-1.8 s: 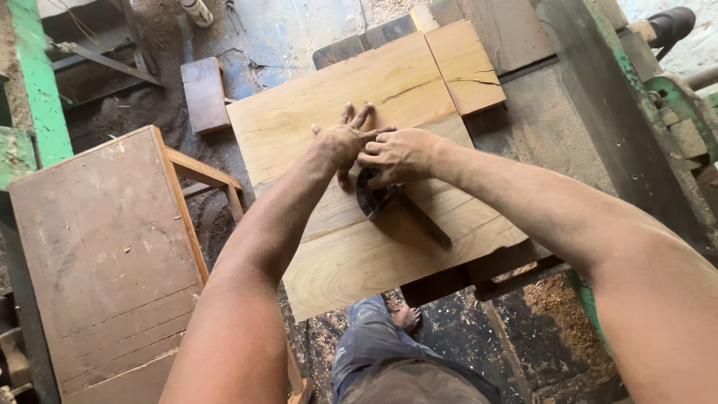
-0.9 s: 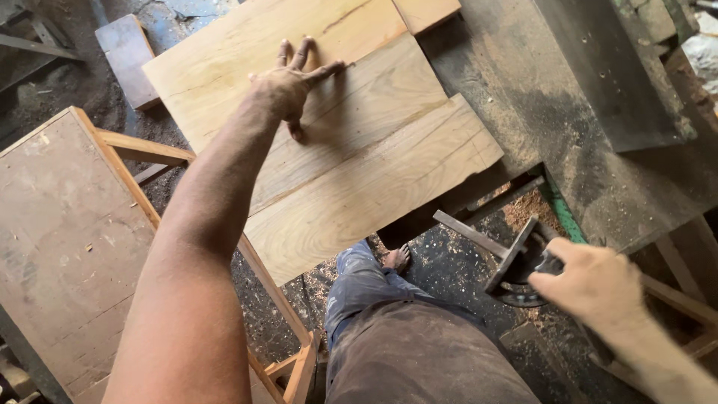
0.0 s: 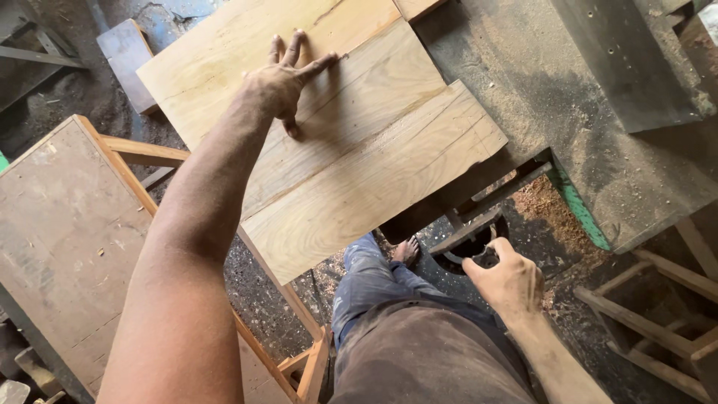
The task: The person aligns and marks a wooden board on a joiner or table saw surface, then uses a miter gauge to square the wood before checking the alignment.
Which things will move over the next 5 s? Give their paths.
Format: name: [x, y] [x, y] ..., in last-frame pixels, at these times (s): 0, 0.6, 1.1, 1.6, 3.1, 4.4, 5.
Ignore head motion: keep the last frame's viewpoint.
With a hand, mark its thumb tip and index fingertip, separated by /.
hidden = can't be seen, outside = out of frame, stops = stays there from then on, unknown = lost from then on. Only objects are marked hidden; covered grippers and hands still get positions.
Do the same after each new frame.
glued wooden panel: [320, 107] [315, 109] [311, 114] [315, 115] [315, 123] [316, 109] [301, 96]
black miter gauge: [469, 241] [438, 207] [437, 214] [437, 211] [430, 211] [428, 200] [415, 181]
left hand: [299, 139]/[330, 57] [299, 142]/[330, 61] [299, 143]/[331, 62] [254, 110]/[166, 83] [263, 205]/[262, 221] [265, 196]/[265, 221] [251, 176]/[254, 198]
right hand: [470, 262]/[486, 251] [435, 222]/[459, 197] [444, 220]/[428, 185] [448, 221]/[431, 186] [444, 219]/[427, 184] [445, 206]/[426, 171] [428, 186]/[410, 151]

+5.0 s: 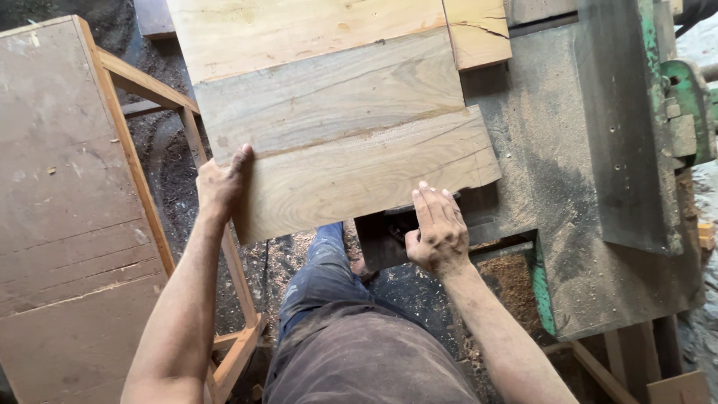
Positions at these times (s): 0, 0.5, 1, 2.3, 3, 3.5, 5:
glued wooden panel: [333, 90] [321, 73] [312, 59] [307, 31] outside outside [234, 181]
black miter gauge: [413, 220] [408, 202] [407, 185] [405, 160] [406, 126] [415, 127] [413, 205]
left hand: [249, 147]/[240, 167] [238, 128]/[230, 154] [230, 110]/[222, 138] [225, 84]/[220, 114] [224, 48]/[211, 72] [194, 62]/[185, 89] [138, 296]/[162, 303]
right hand: [423, 229]/[420, 190] [413, 208]/[409, 170] [406, 188]/[402, 150] [405, 156]/[399, 117] [402, 119]/[397, 79] [405, 136]/[407, 129] [449, 255]/[466, 239]

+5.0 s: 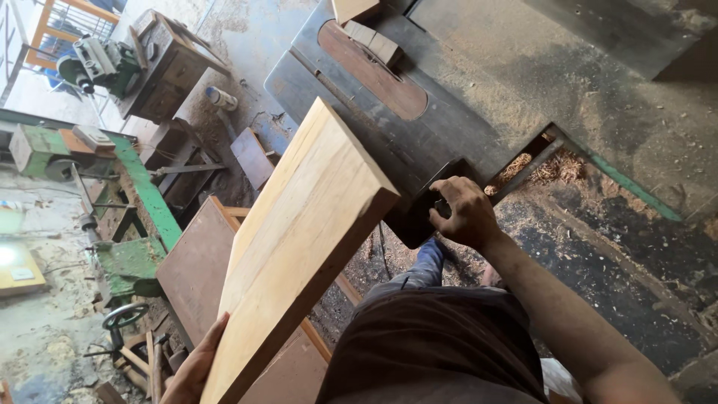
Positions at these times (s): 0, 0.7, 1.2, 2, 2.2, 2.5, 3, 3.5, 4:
glued wooden panel: [297, 241] [335, 223] [312, 288] [292, 299] [290, 299] [297, 327] stops
black miter gauge: [441, 196] [465, 144] [484, 102] stops
left hand: [222, 318]/[245, 327] [260, 316]/[278, 326] [267, 390]/[288, 387] [271, 376]/[270, 395] [283, 373]/[278, 385] [378, 345]/[384, 351] [385, 343]/[385, 352] [386, 340]/[390, 348] [392, 334]/[394, 339]
right hand: [432, 211]/[435, 188] [380, 198]/[386, 196] [317, 281]/[320, 252] [297, 257]/[309, 249] [314, 256]/[322, 242] [426, 255]/[440, 250] [485, 254]/[487, 262] [501, 253]/[496, 251] [504, 253]/[493, 239]

